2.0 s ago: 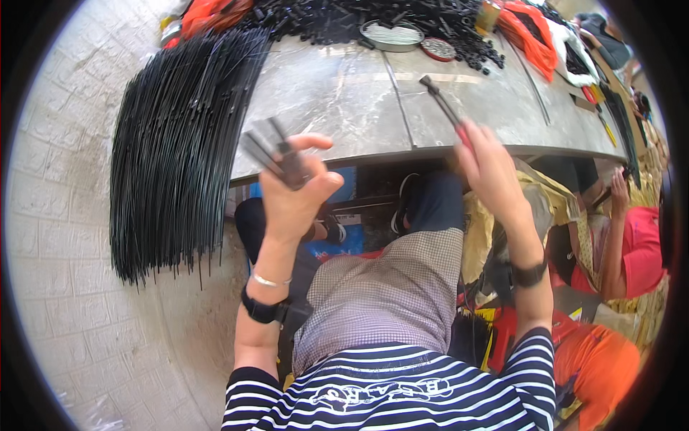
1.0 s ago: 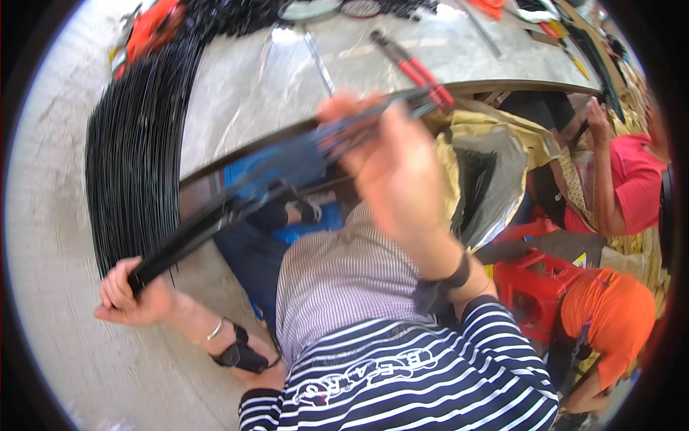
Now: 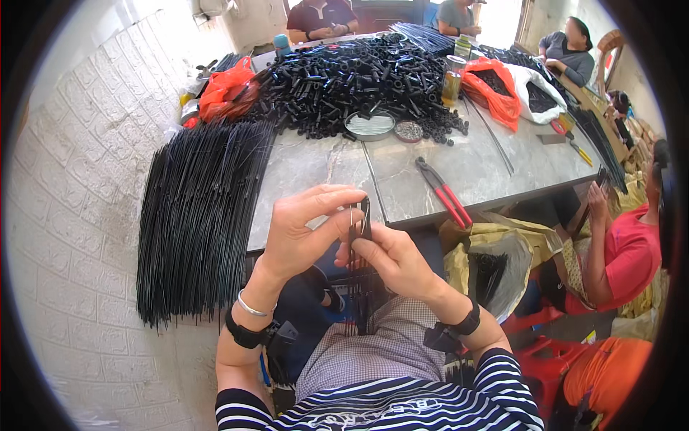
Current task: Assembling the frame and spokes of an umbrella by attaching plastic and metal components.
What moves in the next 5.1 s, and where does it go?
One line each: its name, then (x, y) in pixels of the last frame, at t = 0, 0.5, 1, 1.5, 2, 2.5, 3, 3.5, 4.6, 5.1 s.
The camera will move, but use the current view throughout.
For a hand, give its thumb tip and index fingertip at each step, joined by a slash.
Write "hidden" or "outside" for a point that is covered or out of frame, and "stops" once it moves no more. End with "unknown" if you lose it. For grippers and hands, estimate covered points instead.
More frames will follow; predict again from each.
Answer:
bundle of black umbrella ribs: (361, 264) (370, 265) (367, 250) (366, 242) (364, 240) (367, 241) (364, 244) (361, 248) (361, 257) (363, 259)
round black plastic notch cap: hidden hidden hidden hidden hidden hidden hidden (453, 158) (366, 197) (379, 197)
left hand: (350, 217)/(357, 194) (372, 221)/(374, 192) (370, 214)/(379, 186) (358, 223)/(362, 195) (354, 226)/(358, 198) (347, 223)/(351, 196) unknown
right hand: (358, 243)/(345, 240) (368, 243)/(350, 241) (367, 234)/(348, 228) (456, 148)/(457, 141) (451, 154)/(451, 151) (455, 153)/(459, 162) (454, 159)/(460, 158) (459, 158)/(461, 151) (379, 206)/(378, 186) (389, 208)/(392, 186)

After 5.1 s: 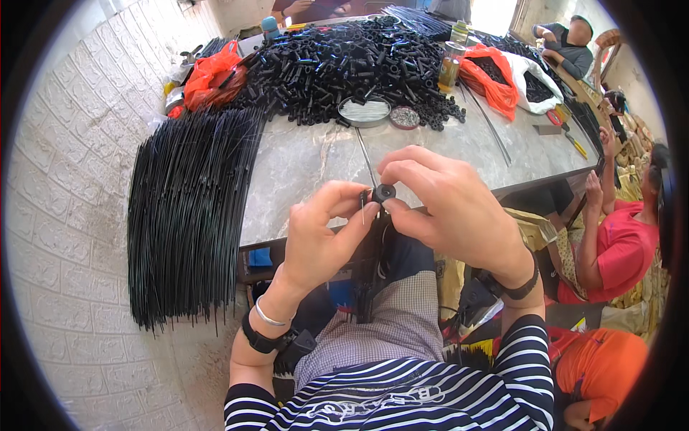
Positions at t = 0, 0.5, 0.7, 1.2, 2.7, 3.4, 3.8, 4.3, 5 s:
round black plastic notch cap: (384, 194) (381, 200) (382, 199) (360, 195) (346, 213) (351, 211) (347, 211) (347, 204) (348, 196)
left hand: (369, 211)/(363, 191) (370, 211)/(370, 178) (375, 211)/(376, 180) (347, 208)/(351, 184) (343, 219)/(356, 204) (347, 218)/(360, 200) (343, 217)/(355, 198) (346, 211)/(350, 181) (346, 210)/(350, 179)
right hand: (396, 206)/(399, 183) (395, 215)/(390, 191) (396, 210)/(391, 187) (376, 225)/(368, 181) (361, 231)/(369, 212) (369, 231)/(373, 217) (366, 233)/(371, 222) (364, 228)/(370, 216) (364, 218)/(370, 207)

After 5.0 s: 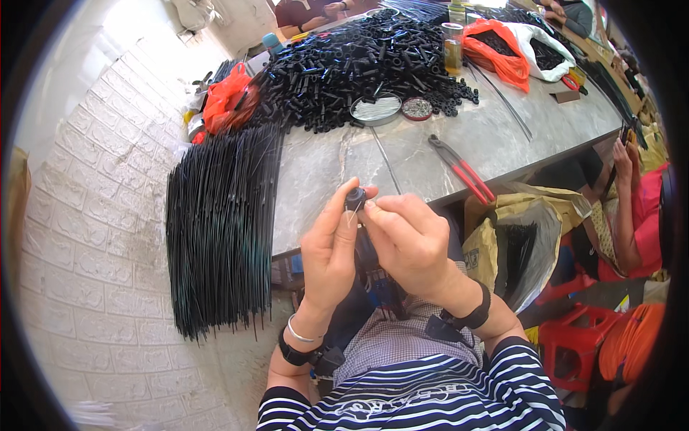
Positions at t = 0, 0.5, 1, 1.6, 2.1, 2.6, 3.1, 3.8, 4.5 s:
red-handled pincers: (461, 168) (461, 168) (461, 168) (461, 168) (461, 168) (461, 168) (461, 168) (461, 167) (412, 234)
bundle of black umbrella ribs: (372, 264) (380, 265) (378, 262) (371, 258) (368, 283) (384, 276) (371, 278) (349, 251) (357, 240)
round black plastic notch cap: (355, 198) (368, 202) (368, 198) (347, 199) (333, 212) (358, 231) (355, 251) (334, 235) (350, 220)
left hand: (354, 212)/(356, 181) (376, 220)/(367, 182) (376, 211)/(371, 185) (353, 212)/(356, 187) (326, 218)/(349, 178) (349, 248)/(353, 186) (350, 264)/(356, 212) (319, 242)/(353, 218) (331, 209)/(365, 205)
right hand: (374, 217)/(375, 206) (376, 232)/(376, 212) (375, 222)/(376, 210) (352, 224)/(368, 205) (351, 253)/(350, 251) (380, 247)/(385, 211) (378, 263)/(365, 235) (452, 171)/(465, 160) (427, 249)/(415, 222)

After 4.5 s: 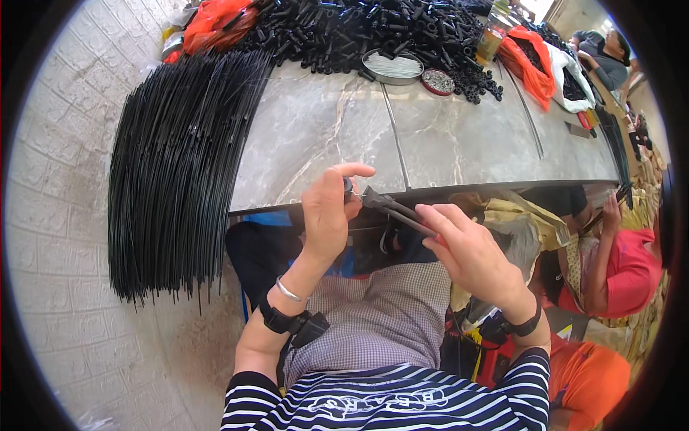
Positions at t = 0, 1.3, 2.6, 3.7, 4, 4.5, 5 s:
red-handled pincers: (422, 224) (415, 264) (404, 283) (406, 282) (407, 281) (427, 229) (445, 163)
bundle of black umbrella ribs: (351, 215) (355, 239) (358, 251) (359, 254) (361, 253) (335, 218) (340, 223)
round black plastic notch cap: (347, 189) (353, 215) (354, 220) (357, 222) (359, 223) (319, 184) (332, 193)
left hand: (328, 169)/(367, 172) (342, 196)/(374, 206) (344, 200)/(373, 218) (348, 199)/(373, 226) (351, 199)/(378, 224) (294, 184)/(334, 176) (329, 208)/(347, 194)
right hand: (429, 244)/(424, 209) (422, 292)/(424, 266) (414, 302)/(398, 311) (417, 298)/(405, 308) (413, 298)/(407, 310) (429, 259)/(426, 236) (455, 118)/(455, 109)

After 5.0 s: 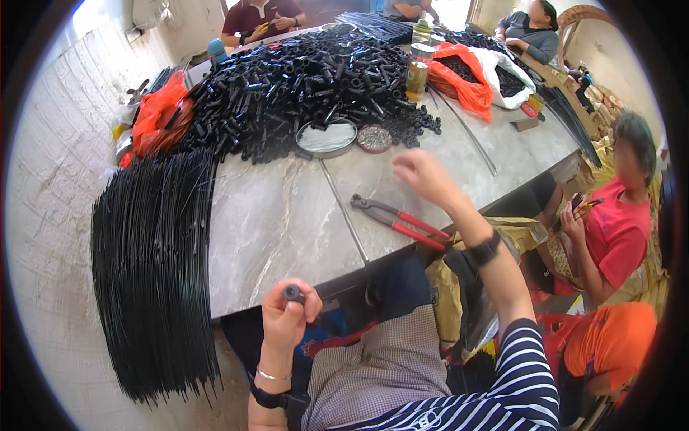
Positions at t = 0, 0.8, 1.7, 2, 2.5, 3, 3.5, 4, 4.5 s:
bundle of black umbrella ribs: (307, 318) (326, 314) (323, 321) (324, 324) (323, 325) (322, 326) (324, 327) (319, 329) (329, 353)
round black plastic notch cap: (293, 293) (308, 304) (307, 313) (309, 315) (309, 316) (309, 317) (305, 316) (304, 317) (307, 336)
tiny metal sleeve: hidden hidden hidden hidden hidden hidden hidden (384, 135) (380, 177)
left hand: (293, 310)/(308, 289) (311, 315)/(322, 300) (313, 323)/(320, 309) (317, 325)/(322, 312) unknown
right hand: (397, 173)/(395, 164) (378, 131)/(377, 135) (374, 125)/(369, 130) (367, 145)/(368, 142) (369, 152)/(370, 149) (372, 152)/(370, 149) (366, 153)/(364, 148) (387, 140)/(385, 144) (421, 200)/(408, 197)

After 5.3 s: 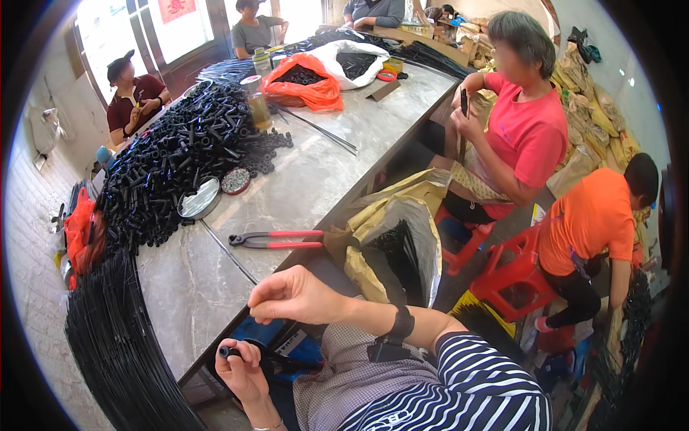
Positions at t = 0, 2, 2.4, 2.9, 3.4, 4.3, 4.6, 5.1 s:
red-handled pincers: (274, 239) (274, 239) (274, 239) (274, 239) (273, 244) (298, 357) (296, 357) (299, 352)
bundle of black umbrella ribs: (274, 364) (267, 365) (268, 365) (269, 364) (245, 356) (256, 367) stops
round black plastic notch cap: (226, 352) (242, 344) (245, 344) (248, 343) (230, 347) (240, 354) stops
tiny metal sleeve: (250, 309) hidden (249, 342) hidden hidden hidden hidden hidden
left hand: (228, 359)/(233, 339) (249, 355)/(247, 327) (254, 352)/(249, 326) (250, 352)/(257, 327) (206, 339)/(237, 340) (214, 343)/(257, 342) (210, 345)/(251, 338) (208, 346)/(249, 334)

